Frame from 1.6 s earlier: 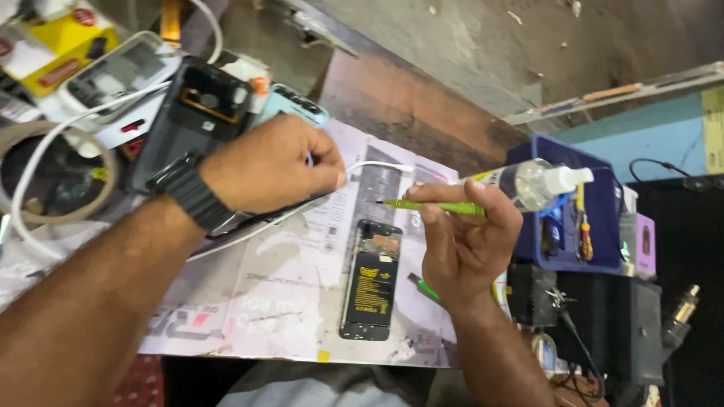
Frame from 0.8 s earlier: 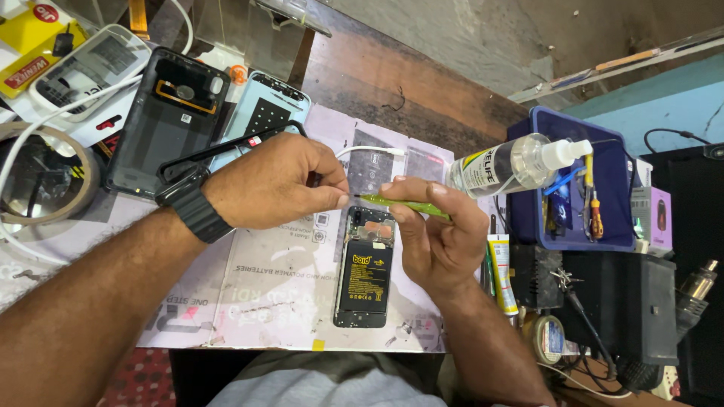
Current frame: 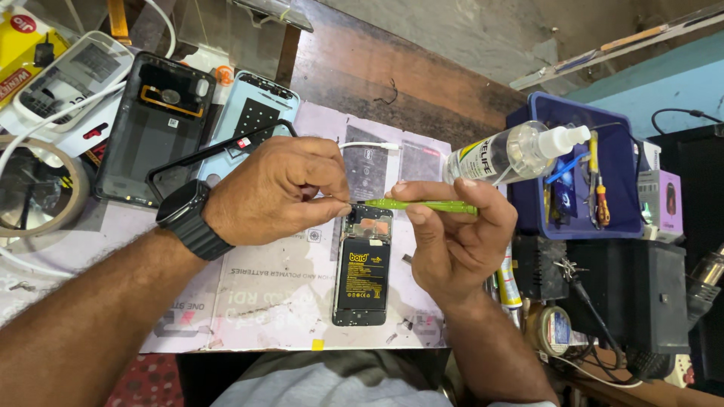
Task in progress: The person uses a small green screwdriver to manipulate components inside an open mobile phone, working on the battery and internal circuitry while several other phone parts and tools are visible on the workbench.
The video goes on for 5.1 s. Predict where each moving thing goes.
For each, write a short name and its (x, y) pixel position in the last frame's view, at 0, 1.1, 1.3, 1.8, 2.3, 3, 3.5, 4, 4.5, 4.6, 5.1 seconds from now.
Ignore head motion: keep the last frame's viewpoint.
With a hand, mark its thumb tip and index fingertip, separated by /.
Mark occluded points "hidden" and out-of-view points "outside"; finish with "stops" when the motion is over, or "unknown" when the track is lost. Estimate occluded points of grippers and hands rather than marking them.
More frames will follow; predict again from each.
small green screwdriver: (419, 206) (420, 206) (432, 221) (440, 239) (433, 234) (428, 238) (424, 240) (429, 249) (443, 248) (442, 247) (405, 248)
left hand: (344, 212)/(341, 206) (343, 217)/(335, 207) (335, 218)/(341, 201) (348, 249)/(361, 232) (357, 246)/(358, 239) (355, 239)/(350, 237) (356, 236)/(343, 235) (338, 234)/(348, 211) (319, 224)/(338, 225) (318, 225)/(338, 225) (331, 241)/(336, 228)
right hand: (419, 208)/(463, 184) (420, 209)/(463, 183) (431, 222)/(473, 197) (438, 241)/(478, 221) (433, 234)/(476, 214) (429, 240)/(473, 219) (422, 241)/(469, 221) (426, 251)/(470, 232) (444, 248)/(478, 232) (443, 247)/(478, 232) (398, 254)/(430, 230)

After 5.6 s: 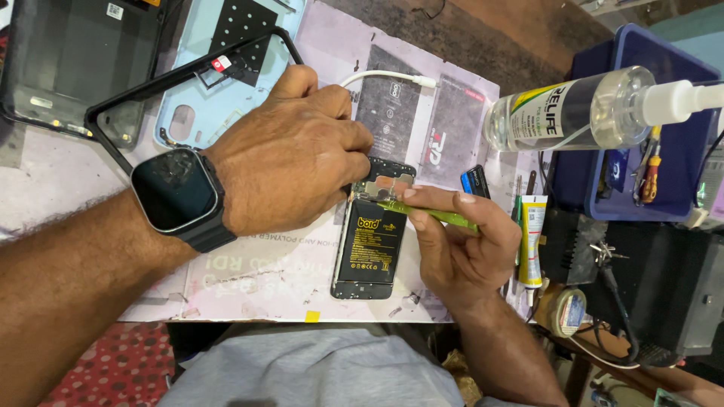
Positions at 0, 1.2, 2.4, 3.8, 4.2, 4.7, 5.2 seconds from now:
small green screwdriver: (428, 213) (420, 208) (384, 208) (390, 210) stops
left hand: (342, 188)/(349, 181) (343, 189)/(351, 181) (344, 220)/(349, 170) stops
right hand: (420, 216)/(467, 198) (414, 211)/(457, 193) (386, 216)/(404, 197) (392, 208)/(403, 180) (377, 210)/(403, 179) (381, 206)/(404, 182) (390, 208)/(389, 187)

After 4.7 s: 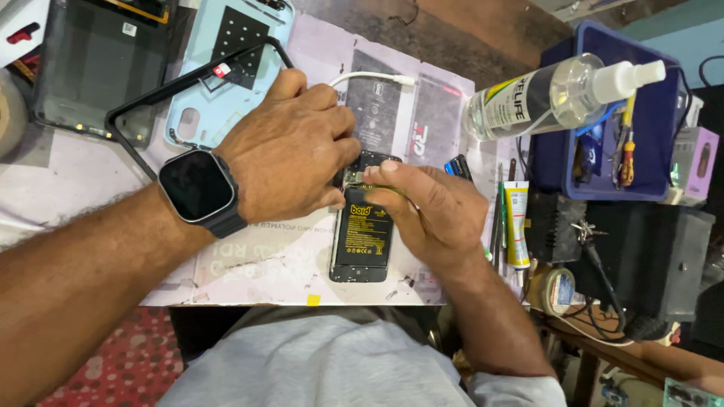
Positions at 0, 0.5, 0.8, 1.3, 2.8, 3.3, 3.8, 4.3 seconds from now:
small green screwdriver: (378, 188) (378, 189) hidden hidden (323, 48) (368, 73) (365, 122) (410, 119)
clear phone case with black rim: (200, 107) (200, 107) (200, 107) (200, 107) (219, 110) (183, 78) (149, 39) (208, 79)
left hand: (337, 207)/(338, 157) (337, 207)/(338, 160) (337, 203)/(336, 159) (337, 204)/(339, 158) (188, 68)/(186, 55) (156, 25)/(144, 16) outside (155, 29)/(160, 28)
right hand: (370, 189)/(387, 163) (378, 191)/(375, 169) (367, 196)/(372, 185) (374, 189)/(371, 180) (294, 78)/(296, 53) (361, 60)/(354, 74) (373, 124)/(394, 92) (421, 116)/(446, 103)

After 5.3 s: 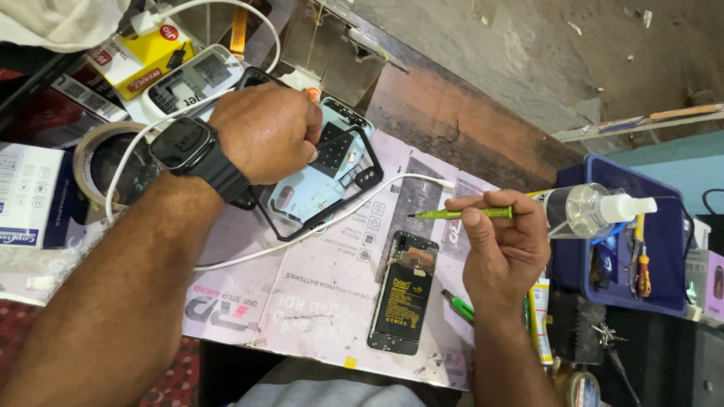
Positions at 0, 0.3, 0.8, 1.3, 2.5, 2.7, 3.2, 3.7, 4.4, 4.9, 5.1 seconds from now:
small green screwdriver: (464, 214) (466, 214) (479, 211) (492, 198) (392, 134) (381, 140) (362, 141) (372, 143) (411, 299) (394, 204) (370, 171)
clear phone case with black rim: (317, 181) (319, 180) (315, 166) (319, 162) (283, 149) (280, 147) (279, 149) (283, 151) (322, 178) (318, 182) (316, 182)
left hand: (304, 151)/(305, 146) (301, 148)/(304, 147) (294, 136)/(298, 135) (291, 125)/(294, 121) (254, 107)/(256, 102) (247, 105)/(250, 99) (251, 103)/(249, 95) (253, 107)/(252, 103) (302, 146)/(306, 146) stops
right hand: (470, 212)/(490, 198) (472, 213)/(492, 197) (492, 203)/(498, 188) (480, 198)/(475, 187) (370, 160)/(373, 144) (362, 163)/(365, 148) (362, 164)/(356, 149) (367, 163)/(363, 146) (394, 252)/(416, 276) (369, 202)/(385, 191) (347, 184)/(364, 166)

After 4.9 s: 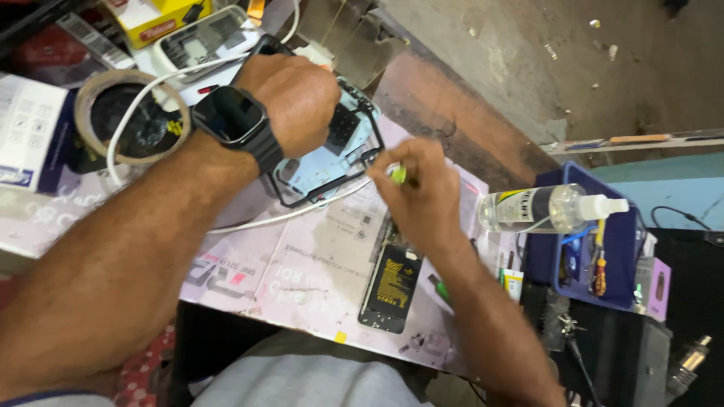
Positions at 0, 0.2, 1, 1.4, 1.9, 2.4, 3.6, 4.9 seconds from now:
small green screwdriver: (397, 175) (375, 141) (511, 299) (513, 273) (490, 272) (500, 284) (476, 255) (478, 257)
clear phone case with black rim: (322, 147) (321, 146) (325, 161) stops
left hand: (310, 112)/(309, 111) (311, 113)/(309, 111) (330, 105)/(318, 100) (369, 137)/(339, 133) (374, 265)/(377, 244) (375, 310)/(377, 281) (368, 316)/(384, 282) (368, 320)/(382, 285)
right hand: (372, 172)/(390, 161) (351, 153)/(371, 135) (533, 294)/(503, 284) (537, 276)/(523, 264) (480, 277)/(477, 273) (483, 290)/(475, 279) (473, 253)/(478, 245) (483, 258)/(488, 250)

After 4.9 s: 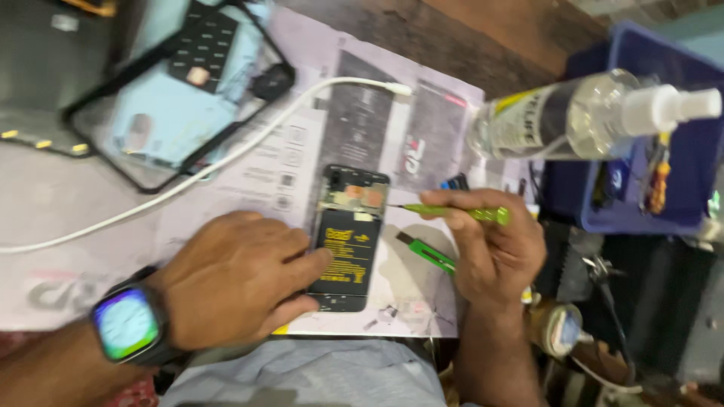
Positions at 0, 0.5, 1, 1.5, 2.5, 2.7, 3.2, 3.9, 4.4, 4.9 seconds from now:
small green screwdriver: (455, 211) (497, 224) (496, 228) (262, 111) (215, 105) (212, 104) (215, 107) (233, 104) (220, 134) (244, 107)
clear phone case with black rim: (179, 93) (179, 93) (179, 93) (187, 102) (221, 114) (216, 114) (216, 116) (207, 127) (224, 136) (244, 122)
black phone back cover with orange flex cable: (47, 66) (47, 66) (47, 66) (38, 35) (21, 8) (15, 4) outside outside outside outside
left hand: (308, 314)/(323, 267) (325, 337)/(314, 304) outside outside outside outside outside outside outside outside
right hand: (461, 211)/(469, 199) (513, 233)/(510, 224) (478, 238)/(458, 221) (247, 132)/(234, 87) (234, 114)/(198, 94) (233, 112)/(191, 94) (236, 115)/(192, 97) (236, 133)/(195, 90) (259, 181)/(212, 130) (273, 166)/(230, 105)

